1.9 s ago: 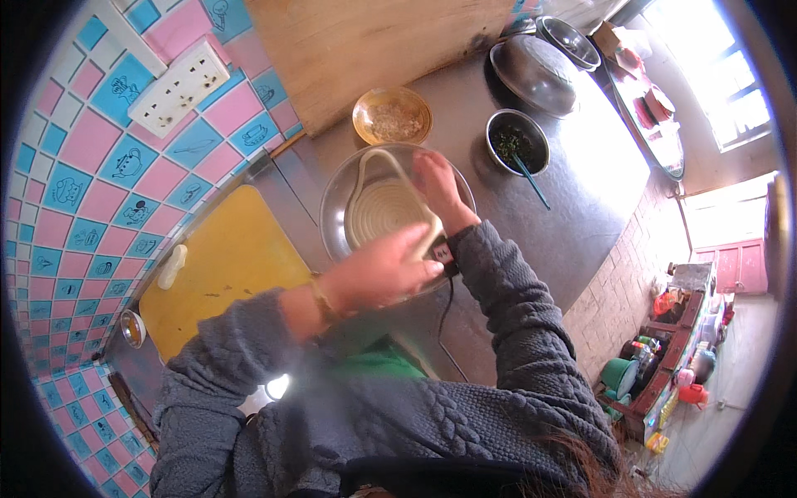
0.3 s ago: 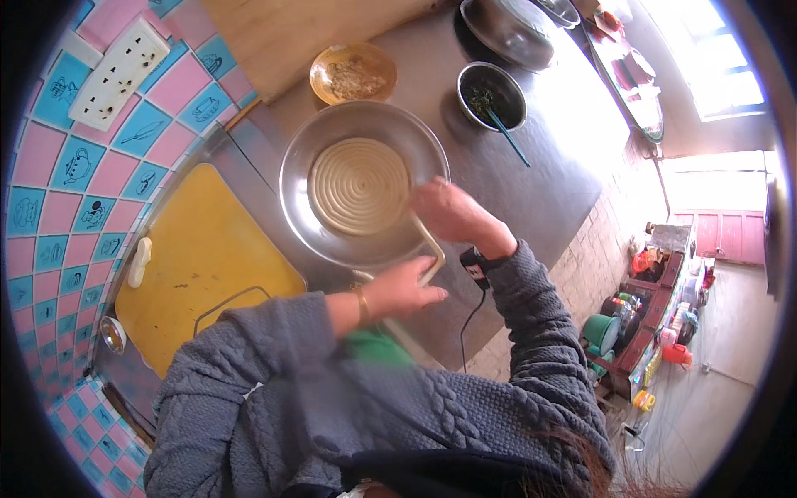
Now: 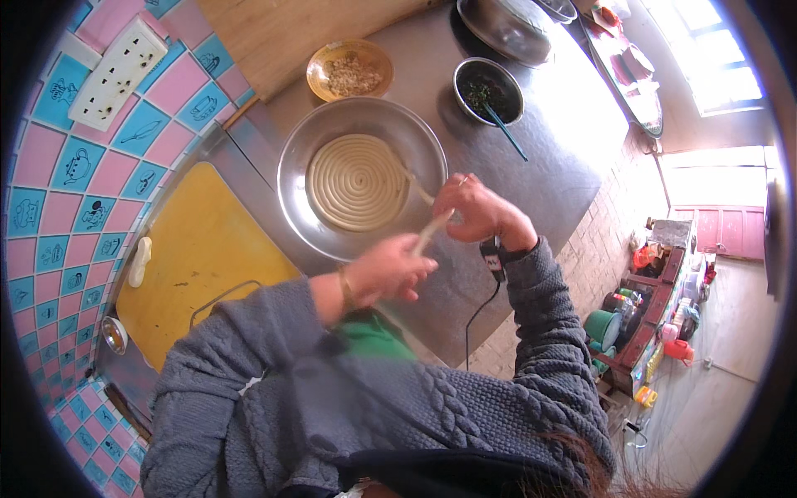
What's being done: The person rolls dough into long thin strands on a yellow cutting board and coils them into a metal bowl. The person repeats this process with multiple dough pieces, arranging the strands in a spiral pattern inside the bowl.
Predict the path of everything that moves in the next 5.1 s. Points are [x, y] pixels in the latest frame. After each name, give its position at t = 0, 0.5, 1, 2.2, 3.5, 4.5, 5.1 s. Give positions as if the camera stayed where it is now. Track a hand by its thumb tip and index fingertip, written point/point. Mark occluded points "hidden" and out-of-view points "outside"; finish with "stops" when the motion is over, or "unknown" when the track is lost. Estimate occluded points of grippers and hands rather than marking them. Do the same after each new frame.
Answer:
long dough strand: [433, 227] [399, 223] [371, 260] [331, 268] [293, 179] [313, 162] [314, 162]
left hand: [432, 263]/[431, 255] [372, 287]/[384, 268] [340, 305]/[352, 283] [309, 293]/[311, 288] [279, 152]/[287, 153] [312, 208]/[319, 178] [334, 228]/[323, 208]
right hand: [455, 223]/[441, 217] [438, 187]/[434, 183] [392, 234]/[384, 227] [357, 261]/[348, 253] [287, 193]/[288, 189] [323, 140]/[316, 137] [341, 124]/[342, 121]

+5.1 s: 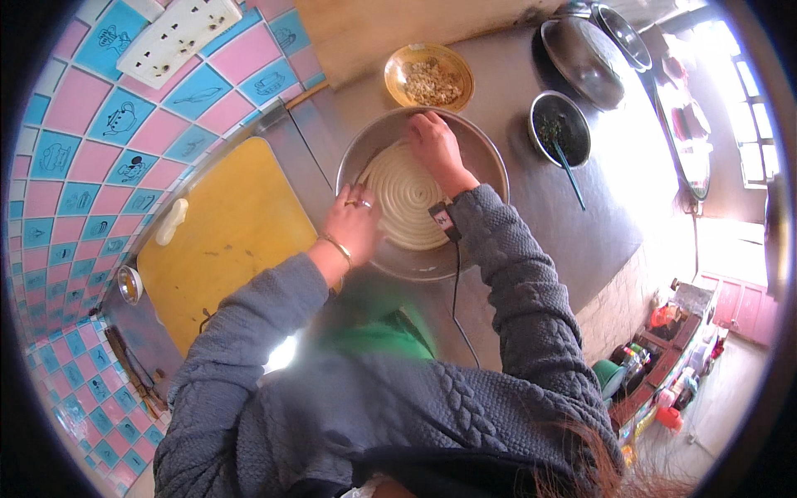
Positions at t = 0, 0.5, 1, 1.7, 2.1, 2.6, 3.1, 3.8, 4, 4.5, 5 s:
cabinet door: hidden hidden hidden hidden hidden [192, 380] [199, 403] [205, 423] [204, 425] [203, 419] [207, 402]
oil spray bottle with black cap: hidden hidden hidden hidden hidden hidden hidden [227, 331] [227, 331] [241, 350] [256, 369]
left hand: [382, 233]/[375, 210] [378, 223]/[374, 194] [393, 212]/[384, 177] [220, 281]/[216, 274] [220, 384]/[222, 383] [193, 370]/[192, 363] [211, 408]/[215, 406] [215, 428]/[214, 429] [216, 431]/[216, 433] [223, 437]/[219, 439] [230, 422]/[225, 423]
right hand: [409, 130]/[410, 127] [403, 137]/[407, 135] [411, 132]/[410, 125] [444, 158]/[440, 150] [311, 291]/[313, 282] [216, 372]/[214, 370] [252, 393]/[252, 390] [244, 347]/[244, 344] [238, 336]/[237, 332] [212, 323]/[212, 315] [264, 372]/[266, 362]

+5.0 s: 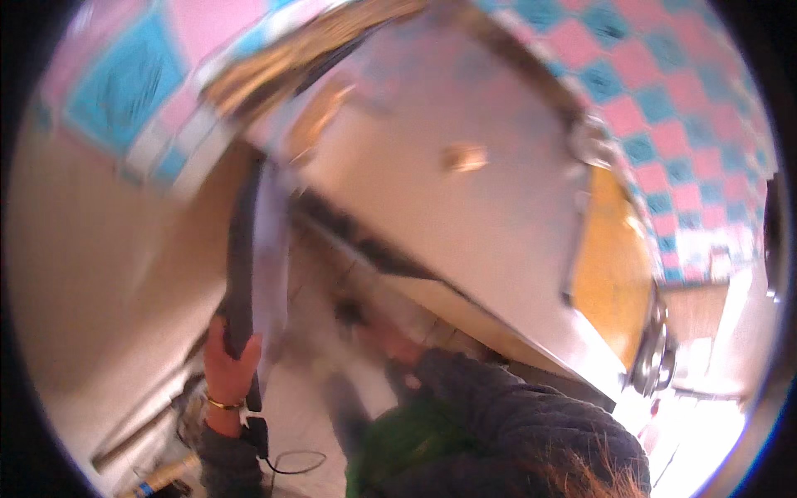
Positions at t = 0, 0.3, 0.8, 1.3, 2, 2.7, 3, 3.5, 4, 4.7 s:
cabinet door: [255, 255] [284, 274] [338, 261] hidden hidden hidden hidden hidden hidden hidden
oil spray bottle with black cap: [354, 316] [524, 415] [649, 439] [646, 413] [645, 415] [653, 405] [650, 407] [656, 391] [663, 392] [666, 394]
left hand: [253, 337]/[228, 318] [263, 285]/[239, 272] [459, 230]/[449, 199] [583, 278]/[585, 261] [603, 276]/[603, 265] [600, 314]/[598, 303] [599, 325]/[596, 314] [586, 343]/[584, 332] [581, 351]/[580, 340] [589, 350]/[585, 338]
right hand: [356, 330]/[355, 319] [518, 431]/[512, 417] [661, 434]/[643, 437] [657, 404]/[642, 411] [656, 404]/[642, 411] [665, 395]/[651, 399] [661, 396]/[650, 400] [668, 379]/[657, 384] [675, 378]/[664, 381] [676, 383]/[665, 384]

